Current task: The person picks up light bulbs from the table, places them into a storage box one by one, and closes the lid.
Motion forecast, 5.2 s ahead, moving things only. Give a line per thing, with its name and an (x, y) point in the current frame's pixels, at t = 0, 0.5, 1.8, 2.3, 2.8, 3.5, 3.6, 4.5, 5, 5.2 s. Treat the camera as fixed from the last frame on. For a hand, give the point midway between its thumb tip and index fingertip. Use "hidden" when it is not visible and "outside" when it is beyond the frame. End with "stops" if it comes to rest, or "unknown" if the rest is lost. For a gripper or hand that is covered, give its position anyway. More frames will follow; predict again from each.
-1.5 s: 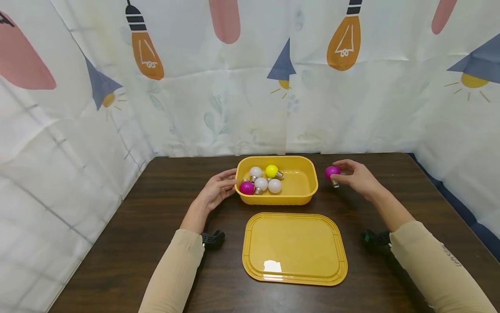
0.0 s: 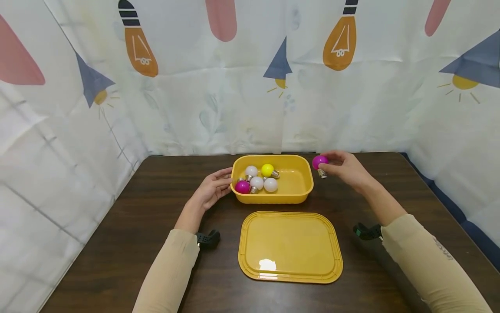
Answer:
magenta light bulb: (320, 164) (312, 165) (295, 167) (290, 168) (288, 168) (287, 169) (286, 170) (283, 175) (281, 178) (280, 179)
right hand: (314, 161) (305, 162) (287, 165) (283, 167) (282, 165) (280, 167) (280, 167) (275, 173) (273, 178) (272, 178)

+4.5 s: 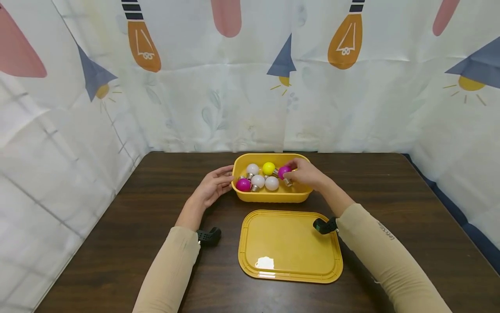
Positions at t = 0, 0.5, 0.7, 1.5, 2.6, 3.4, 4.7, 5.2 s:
left hand: (225, 171) (225, 172) (225, 172) (226, 171) (215, 179) (220, 196) (228, 214) (230, 214)
right hand: (277, 172) (274, 177) (273, 177) (272, 172) (306, 158) (325, 180) (331, 210) (331, 210)

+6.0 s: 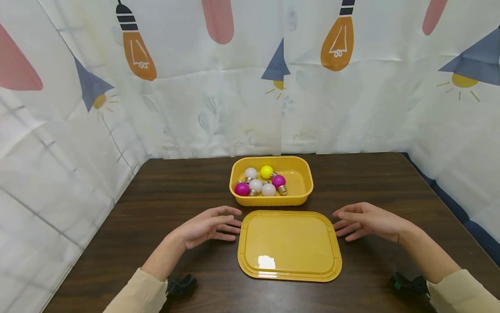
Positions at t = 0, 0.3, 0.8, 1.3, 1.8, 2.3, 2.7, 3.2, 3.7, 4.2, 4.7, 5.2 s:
yellow plastic lid: (289, 245) (288, 243) (288, 241) (288, 240) (286, 240) (286, 240) (286, 238) (287, 239) (289, 230) (288, 217) (285, 214) (280, 209)
left hand: (229, 219) (230, 219) (234, 226) (235, 226) (235, 225) (235, 225) (233, 222) (233, 224) (233, 217) (230, 208) (229, 206) (226, 205)
right hand: (333, 217) (331, 217) (329, 223) (327, 221) (325, 222) (321, 227) (322, 225) (325, 226) (328, 216) (326, 204) (326, 201) (326, 205)

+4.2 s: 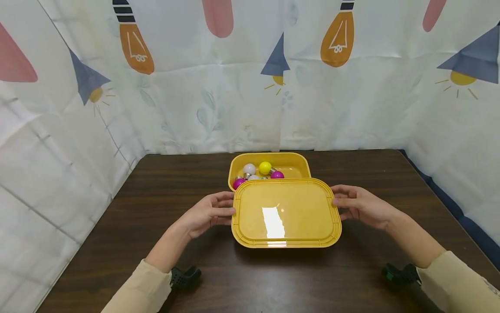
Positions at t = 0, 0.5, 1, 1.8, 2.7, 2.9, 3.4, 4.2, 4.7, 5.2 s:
yellow plastic lid: (286, 213) (284, 210) (278, 206) (282, 203) (297, 205) (300, 207) (302, 213) (297, 214) (293, 206) (290, 202)
left hand: (229, 205) (228, 202) (225, 201) (227, 202) (236, 212) (237, 217) (240, 225) (238, 224) (236, 214) (232, 198)
right hand: (324, 200) (324, 197) (324, 201) (327, 205) (337, 208) (335, 205) (336, 205) (332, 202) (330, 195) (328, 192)

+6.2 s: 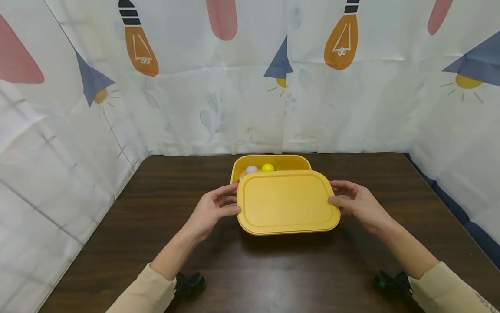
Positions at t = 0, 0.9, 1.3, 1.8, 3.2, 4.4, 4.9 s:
yellow plastic lid: (287, 203) (283, 193) (280, 188) (277, 181) (274, 172) stops
left hand: (231, 198) (230, 187) (227, 182) (227, 173) (227, 166) (229, 167) (243, 169)
right hand: (324, 192) (320, 184) (317, 179) (311, 174) (305, 165) (303, 167) (294, 167)

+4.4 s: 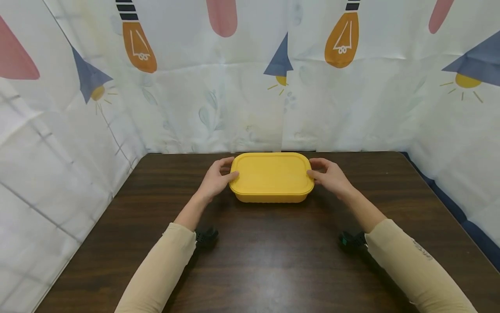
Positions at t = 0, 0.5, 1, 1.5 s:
left hand: (228, 166) (243, 168) (247, 172) (247, 173)
right hand: (302, 166) (293, 166) (286, 169) (285, 171)

